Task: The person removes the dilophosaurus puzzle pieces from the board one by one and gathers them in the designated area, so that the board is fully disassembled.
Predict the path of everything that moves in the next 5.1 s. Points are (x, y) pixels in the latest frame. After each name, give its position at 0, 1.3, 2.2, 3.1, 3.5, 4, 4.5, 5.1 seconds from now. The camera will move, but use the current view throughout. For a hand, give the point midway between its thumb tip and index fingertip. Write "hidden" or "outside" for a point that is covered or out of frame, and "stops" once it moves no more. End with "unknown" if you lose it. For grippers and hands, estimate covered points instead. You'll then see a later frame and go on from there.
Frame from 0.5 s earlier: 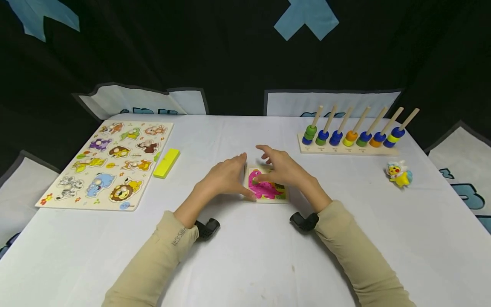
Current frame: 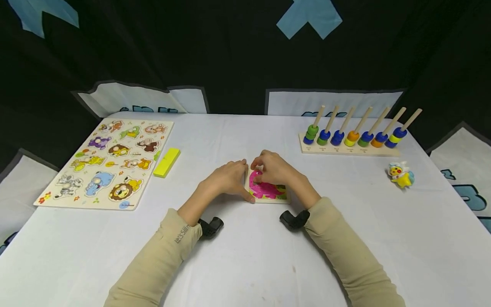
puzzle piece with pink dinosaur head: (255, 175) (262, 166) (299, 161) (297, 171) stops
right hand: (247, 175) (254, 163) (293, 156) (292, 167) (294, 168) (292, 168) (293, 166) (285, 161)

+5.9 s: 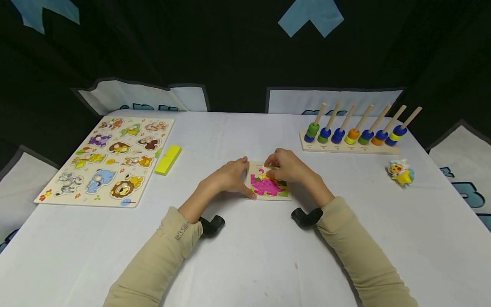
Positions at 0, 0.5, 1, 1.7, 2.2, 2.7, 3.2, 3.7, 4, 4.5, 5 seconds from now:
cream puzzle piece with pink tab: (268, 170) (267, 169) (265, 168) (267, 167) (269, 165) (274, 161) (306, 151) (320, 159) (320, 164) (313, 169) (317, 170)
right hand: (260, 171) (258, 171) (259, 170) (258, 167) (260, 161) (271, 159) (300, 148) (315, 156) (315, 161) (310, 167) (312, 168)

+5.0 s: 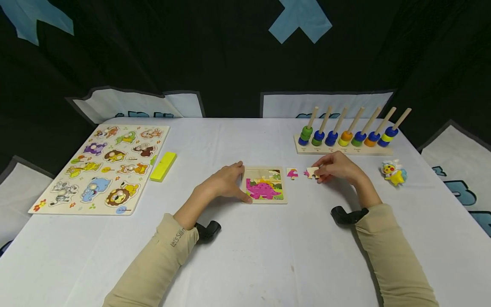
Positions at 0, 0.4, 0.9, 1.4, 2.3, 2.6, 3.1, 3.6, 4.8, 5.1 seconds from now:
right hand: (307, 170) (309, 171) (314, 174) (317, 167) (269, 171) (267, 176) (265, 176) (268, 178) (268, 175) (264, 173)

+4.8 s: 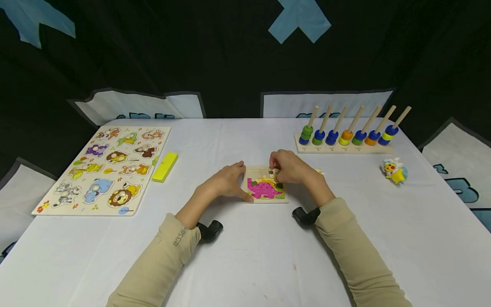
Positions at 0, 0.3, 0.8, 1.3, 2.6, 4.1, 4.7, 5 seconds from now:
puzzle corner piece with green leaves: (273, 172) (273, 170) (273, 167) (292, 161) (332, 170) (337, 175) stops
right hand: (269, 174) (265, 172) (266, 165) (285, 158) (324, 166) (333, 174) stops

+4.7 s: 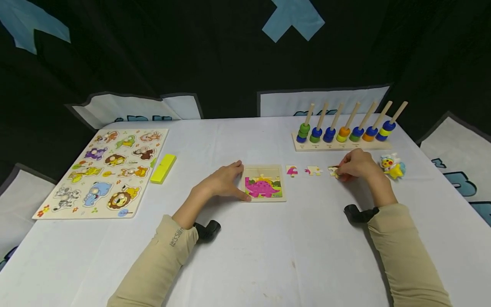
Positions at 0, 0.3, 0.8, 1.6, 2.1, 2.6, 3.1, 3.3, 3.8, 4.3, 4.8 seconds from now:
pink and green puzzle edge piece: (252, 182) (252, 182) (252, 182) (250, 182) (250, 182) (251, 181) (253, 179) (255, 173) (282, 177) (294, 188) (293, 189)
right hand: (331, 172) (333, 172) (297, 156) (244, 183) (245, 182) (244, 184) (247, 182) (251, 174) (275, 174) (288, 186) (288, 187)

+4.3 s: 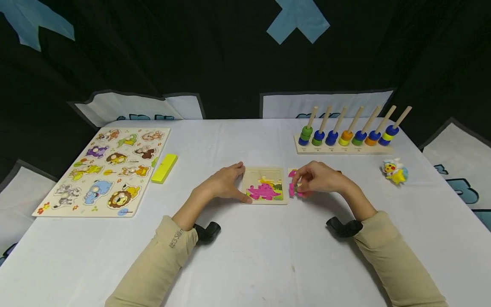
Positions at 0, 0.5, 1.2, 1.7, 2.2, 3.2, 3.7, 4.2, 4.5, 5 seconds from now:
right hand: (290, 188) (290, 189) (291, 189) (294, 190) (302, 183) (258, 183) stops

